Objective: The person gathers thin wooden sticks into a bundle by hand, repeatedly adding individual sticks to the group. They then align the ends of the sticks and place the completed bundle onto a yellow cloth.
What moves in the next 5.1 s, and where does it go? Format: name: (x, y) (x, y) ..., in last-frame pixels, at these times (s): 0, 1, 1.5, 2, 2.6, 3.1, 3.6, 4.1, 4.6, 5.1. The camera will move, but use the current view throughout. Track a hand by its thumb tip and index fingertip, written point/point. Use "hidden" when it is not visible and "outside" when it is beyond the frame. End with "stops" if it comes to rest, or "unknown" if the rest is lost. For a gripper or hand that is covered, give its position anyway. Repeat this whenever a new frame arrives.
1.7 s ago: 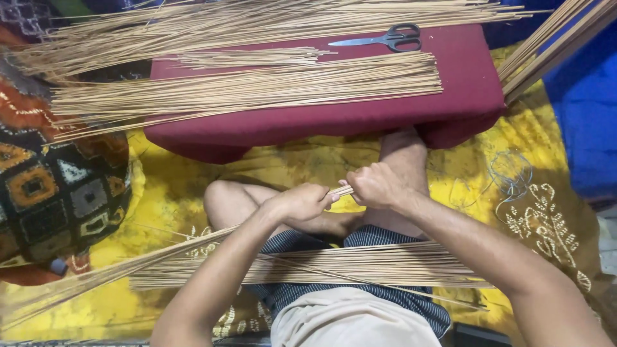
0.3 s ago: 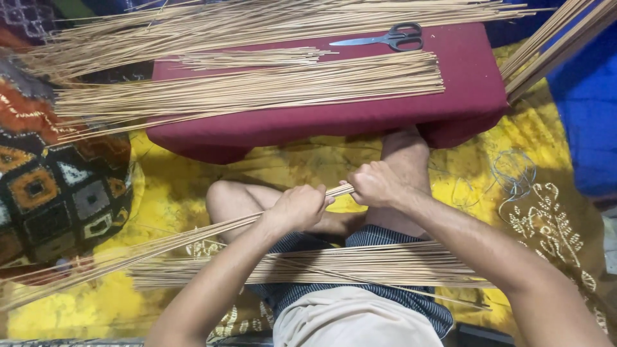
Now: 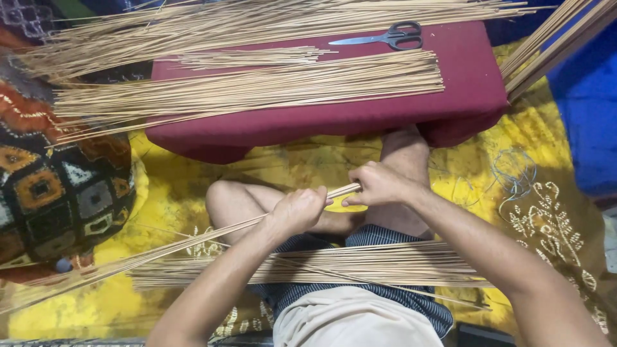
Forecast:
bundle of thin wooden sticks: (188, 242) (193, 251) (193, 251) (192, 250) (201, 246) (277, 244) (277, 246) (275, 251) (273, 250) (203, 257)
single thin wooden stick: hidden hidden (246, 112) (245, 112) (212, 184) (282, 241) (282, 246) (288, 254) hidden hidden
left hand: (327, 203)/(316, 202) (314, 201)/(305, 204) (315, 202)/(305, 202) (315, 199)/(304, 199) (317, 180)/(305, 183) (325, 198)/(317, 218) (322, 196)/(319, 211) (322, 195)/(320, 210) (327, 198)/(320, 211) (333, 211)/(320, 215)
right hand: (351, 202)/(361, 192) (376, 138)/(377, 134) (402, 108)/(401, 102) (405, 114)/(401, 105) (381, 151)/(375, 149) (348, 197)/(344, 194) (359, 169)/(362, 156) (350, 167)/(359, 157) (351, 169)/(360, 158) (395, 130)/(349, 148)

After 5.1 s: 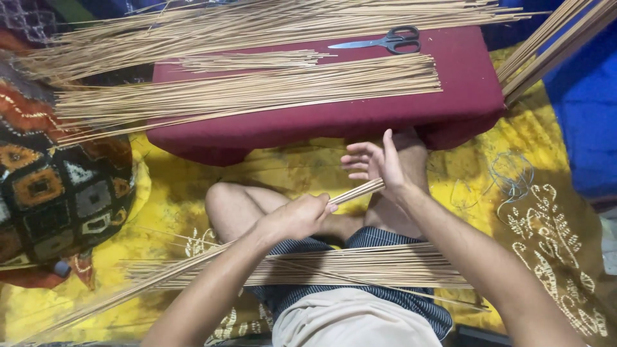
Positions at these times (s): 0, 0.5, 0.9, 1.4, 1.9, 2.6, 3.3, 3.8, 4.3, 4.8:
bundle of thin wooden sticks: (202, 258) (203, 250) (194, 242) (192, 242) (183, 224) (183, 223) (186, 243) (184, 242) (181, 228) (192, 243)
left hand: (333, 211)/(320, 215) (329, 208)/(317, 214) (328, 207)/(314, 210) (333, 199)/(318, 203) (333, 197)/(321, 194) (332, 192)/(319, 192) (334, 196)/(319, 199) (330, 195)/(318, 208) (330, 198)/(315, 196) (327, 196)/(314, 195)
right hand: (394, 130)/(349, 149) (428, 119)/(375, 129) (350, 209)/(353, 177) (359, 187)/(364, 181) (358, 196)/(367, 192) (356, 195)/(366, 191) (359, 187)/(363, 181) (357, 190)/(363, 184) (356, 192)/(364, 191) (354, 189)/(354, 170)

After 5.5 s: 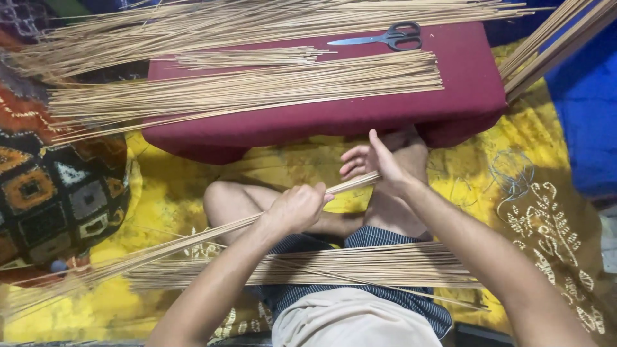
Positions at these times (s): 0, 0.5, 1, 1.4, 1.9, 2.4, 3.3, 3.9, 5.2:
bundle of thin wooden sticks: (193, 240) (189, 245) (192, 243) (191, 240) (201, 239) (276, 241) (277, 252) (272, 254) (188, 235)
single thin wooden stick: hidden hidden hidden (274, 106) (292, 163) (293, 234) (285, 250) hidden hidden
left hand: (327, 198)/(315, 200) (316, 197)/(305, 198) (318, 198)/(306, 198) (317, 198)/(305, 197) (327, 191)/(315, 189) (323, 203)/(313, 213) (323, 199)/(320, 216) (328, 202)/(323, 214) (332, 205)/(317, 207)
right hand: (377, 128)/(343, 157) (383, 97)/(380, 90) (381, 94)/(381, 93) (397, 97)/(394, 96) (378, 146)/(374, 144) (347, 201)/(342, 200) (352, 173)/(360, 158) (349, 176)/(361, 156) (360, 202)/(371, 197)

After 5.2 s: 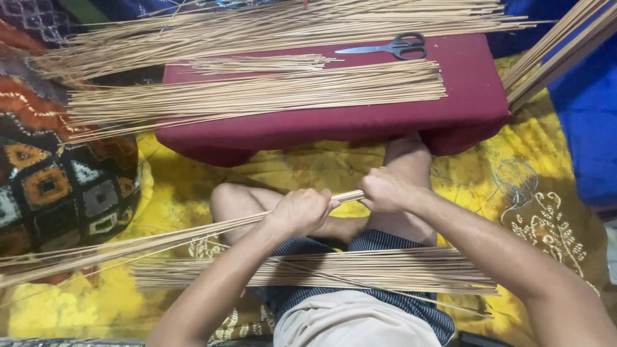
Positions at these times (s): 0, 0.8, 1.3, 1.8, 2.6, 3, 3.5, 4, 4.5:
bundle of thin wooden sticks: (193, 232) (189, 222) (191, 220) (201, 246) (204, 237) (212, 245) (206, 239) (213, 251) (221, 248)
left hand: (336, 205)/(320, 207) (338, 201)/(324, 197) (339, 192)/(323, 192) (345, 194)/(328, 204) (343, 190)/(327, 190) (336, 197)/(323, 198) (339, 202)/(328, 202) (324, 192)/(313, 195) (330, 191)/(318, 194)
right hand: (363, 202)/(374, 198) (361, 198)/(370, 195) (365, 186)/(373, 181) (366, 185)/(373, 177) (367, 178)/(373, 172) (409, 107)/(378, 125) (373, 127)/(342, 160) (387, 101)/(388, 96) (386, 99)/(388, 103)

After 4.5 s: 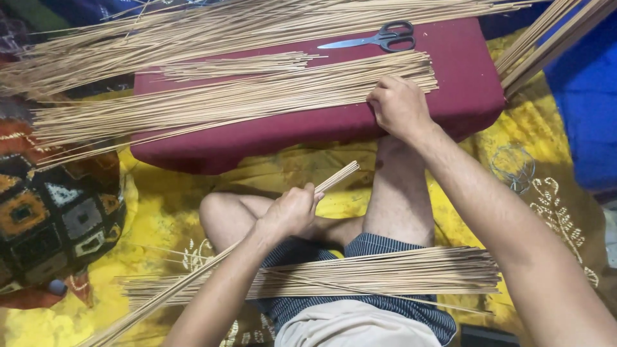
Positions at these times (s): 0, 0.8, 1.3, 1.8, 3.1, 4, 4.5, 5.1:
bundle of thin wooden sticks: (210, 265) (202, 272) (207, 269) (260, 265) (266, 276) (194, 277) (185, 261) (190, 273)
single thin wooden stick: hidden (231, 122) (215, 208) (272, 268) hidden hidden hidden hidden
left hand: (320, 198)/(308, 202) (311, 203)/(300, 205) (303, 194)/(291, 196) (317, 212)/(308, 228) (316, 197)/(318, 217) (335, 231)/(316, 230) (323, 224)/(304, 222) (339, 212)/(320, 216)
right hand: (373, 101)/(376, 104) (383, 107)/(383, 101) (368, 162)/(363, 156) (340, 210)/(332, 212) (338, 180)/(347, 157) (382, 134)/(342, 149) (349, 170)/(343, 160) (359, 198)/(362, 191)

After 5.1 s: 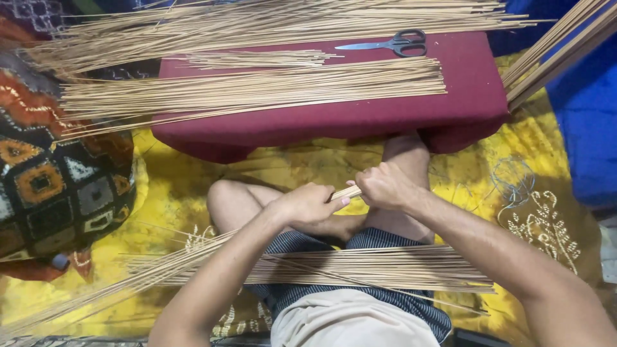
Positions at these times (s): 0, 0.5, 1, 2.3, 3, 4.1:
bundle of thin wooden sticks: (198, 253) (190, 234) (189, 242) (184, 228) (192, 244) (195, 255)
left hand: (347, 202)/(328, 207) (341, 203)/(325, 198) (332, 195)/(326, 208) (336, 194)/(322, 191) (337, 202)/(322, 202) (321, 200)/(309, 201)
right hand: (365, 193)/(369, 186) (363, 199)/(371, 190) (362, 183)/(365, 177) (360, 192)/(367, 188) (356, 192)/(362, 182) (410, 109)/(381, 128)

